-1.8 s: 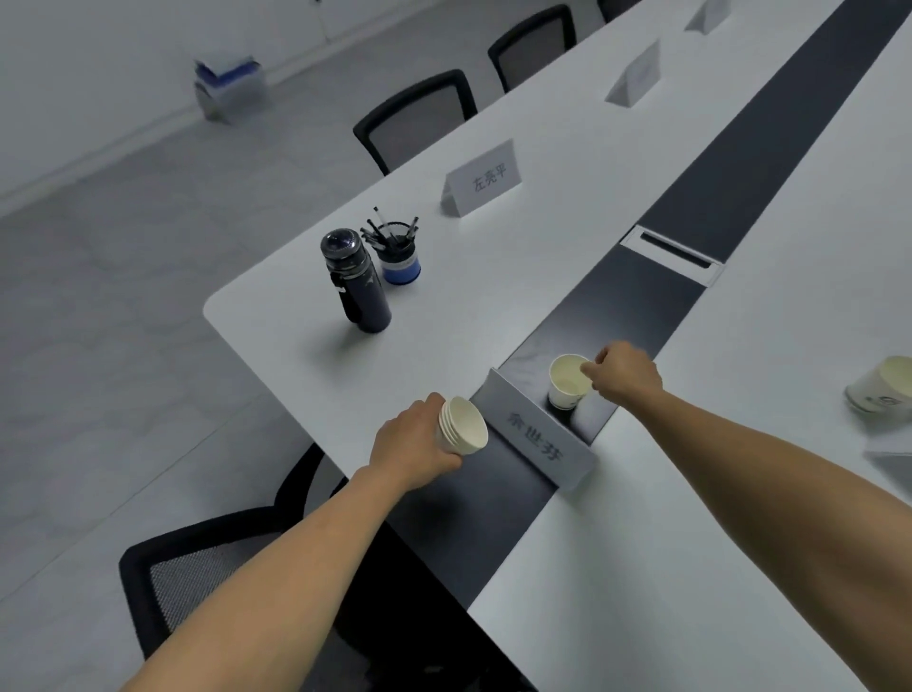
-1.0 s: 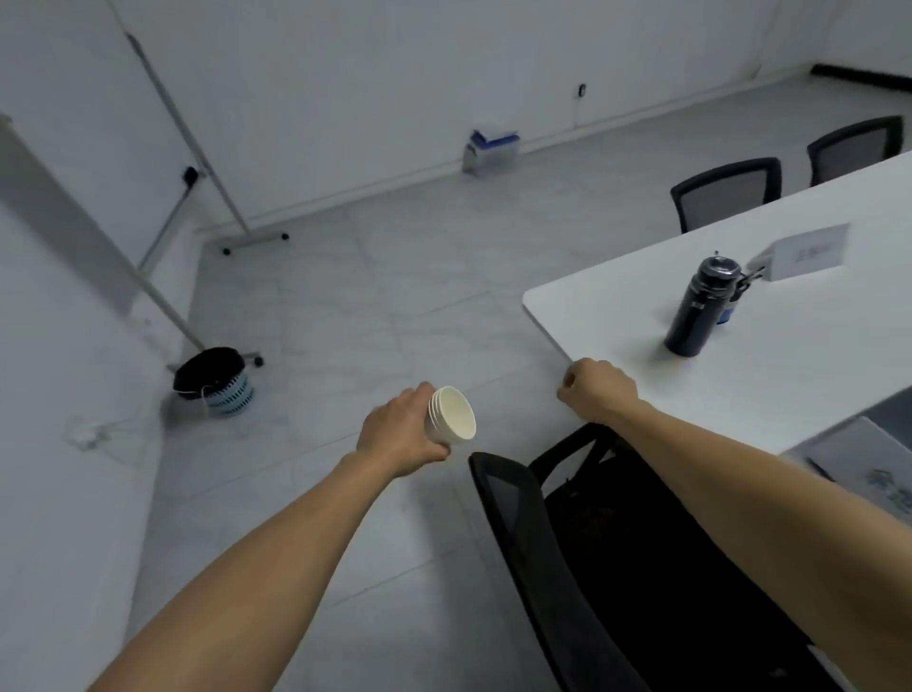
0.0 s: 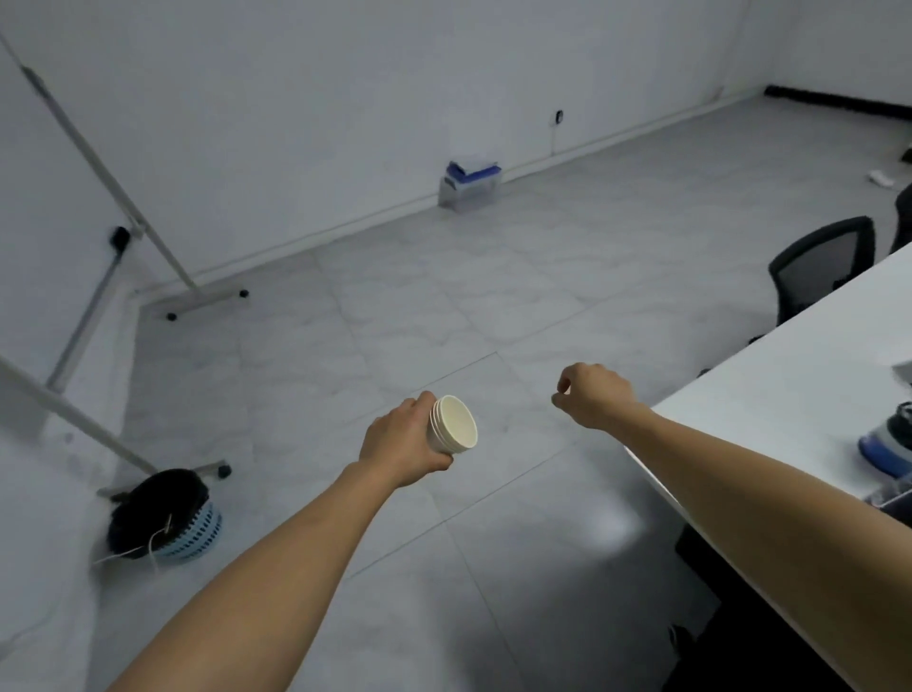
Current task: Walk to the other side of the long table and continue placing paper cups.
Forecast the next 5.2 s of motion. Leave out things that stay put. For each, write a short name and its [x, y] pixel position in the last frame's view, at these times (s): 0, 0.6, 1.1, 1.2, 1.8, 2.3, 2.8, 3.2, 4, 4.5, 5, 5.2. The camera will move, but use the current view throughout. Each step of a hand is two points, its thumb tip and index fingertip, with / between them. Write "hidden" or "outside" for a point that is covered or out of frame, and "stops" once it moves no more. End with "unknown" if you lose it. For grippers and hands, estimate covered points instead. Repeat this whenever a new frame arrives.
stack of white paper cups: [452, 425] [523, 255] [646, 192] [662, 182] [774, 140] [899, 159] outside outside outside outside outside outside
left hand: [451, 456]/[435, 408] [514, 271]/[517, 245] [633, 204]/[642, 185] [649, 193]/[660, 174] [756, 148]/[776, 134] [875, 165]/[907, 154] outside outside outside outside outside outside
right hand: [561, 394]/[563, 391] [604, 271]/[611, 275] [711, 217]/[715, 225] [724, 203]/[728, 210] [815, 173]/[818, 180] outside outside outside outside outside outside outside

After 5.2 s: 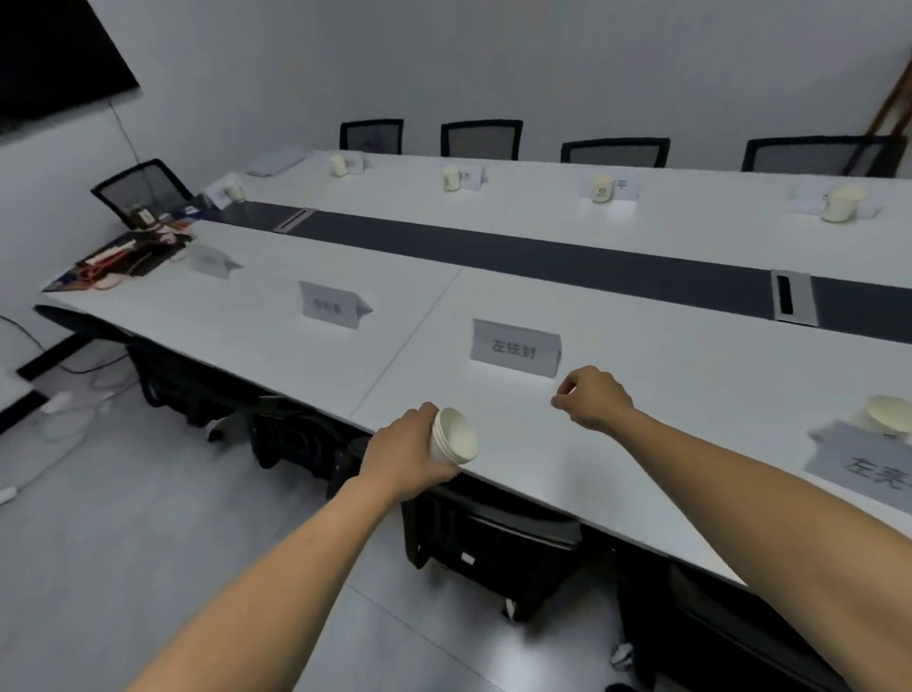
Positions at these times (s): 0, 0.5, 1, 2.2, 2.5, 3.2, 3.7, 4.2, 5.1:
stack of white paper cups: [453, 437] [364, 387] [352, 318] [428, 315] [426, 319] [332, 293] [181, 304] [209, 271] [274, 262]
left hand: [456, 466]/[439, 424] [368, 410]/[356, 374] [352, 336]/[348, 306] [419, 328]/[424, 309] [417, 331]/[422, 314] [326, 309]/[328, 284] [173, 320]/[176, 294] [202, 286]/[205, 263] [267, 270]/[276, 254]
right hand: [555, 401]/[559, 399] [436, 363]/[442, 364] [370, 314]/[385, 319] [535, 305]/[535, 305] [529, 312]/[533, 317] [420, 275]/[425, 278] [238, 290]/[244, 293] [218, 267]/[227, 269] [339, 246]/[341, 246]

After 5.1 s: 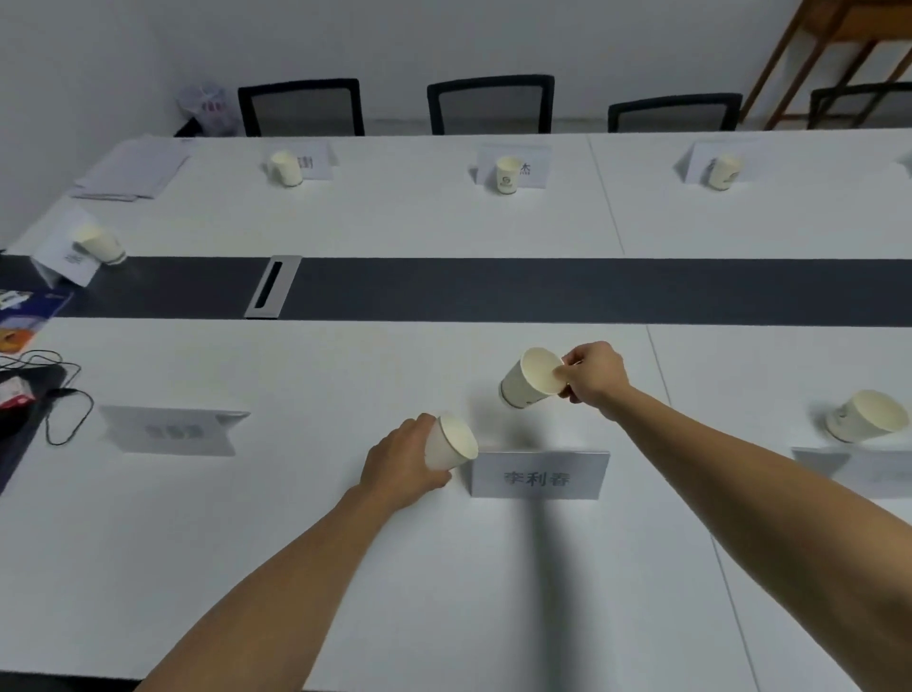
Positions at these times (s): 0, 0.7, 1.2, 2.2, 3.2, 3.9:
stack of white paper cups: [449, 442] [438, 436] [421, 472] outside outside [158, 370]
white paper cup: [532, 377] [526, 416] stops
left hand: [452, 471]/[435, 421] [439, 462]/[423, 417] [422, 508]/[404, 446] outside outside [61, 466]/[78, 443]
right hand: [562, 376]/[562, 374] [547, 408]/[557, 413] [526, 425]/[532, 425] outside outside [169, 370]/[174, 374]

